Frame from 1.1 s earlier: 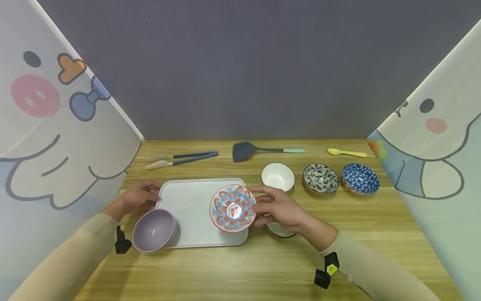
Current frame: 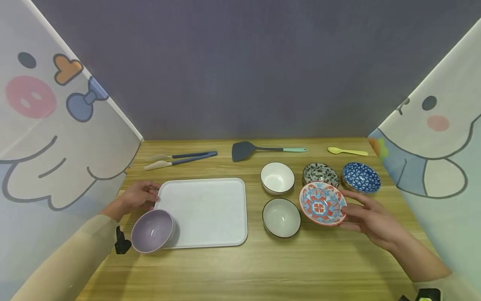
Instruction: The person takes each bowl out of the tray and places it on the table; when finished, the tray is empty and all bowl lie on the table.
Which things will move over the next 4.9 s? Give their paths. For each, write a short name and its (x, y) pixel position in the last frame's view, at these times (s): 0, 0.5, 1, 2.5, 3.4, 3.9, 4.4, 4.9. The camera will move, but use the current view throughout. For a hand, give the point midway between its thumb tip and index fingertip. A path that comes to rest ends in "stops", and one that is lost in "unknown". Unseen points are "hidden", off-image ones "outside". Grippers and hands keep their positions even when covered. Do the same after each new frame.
red and blue patterned bowl: (323, 204) (331, 217) (330, 222) stops
right hand: (345, 203) (355, 216) (354, 222) (328, 184) (207, 206) (173, 224) (164, 229) (161, 231)

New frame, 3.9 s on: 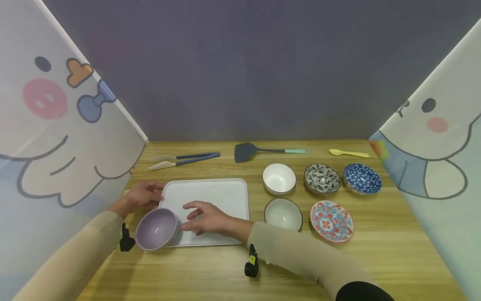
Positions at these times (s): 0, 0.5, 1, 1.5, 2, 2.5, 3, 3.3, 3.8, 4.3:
purple bowl: (157, 229) (157, 229) (157, 229) (158, 230) (167, 230) (177, 231) (194, 220) (211, 210) (257, 193) (306, 186)
right hand: (177, 222) (168, 227) (165, 228) (167, 229) (176, 228) (188, 227) (207, 215) (225, 204) (273, 188) (326, 185)

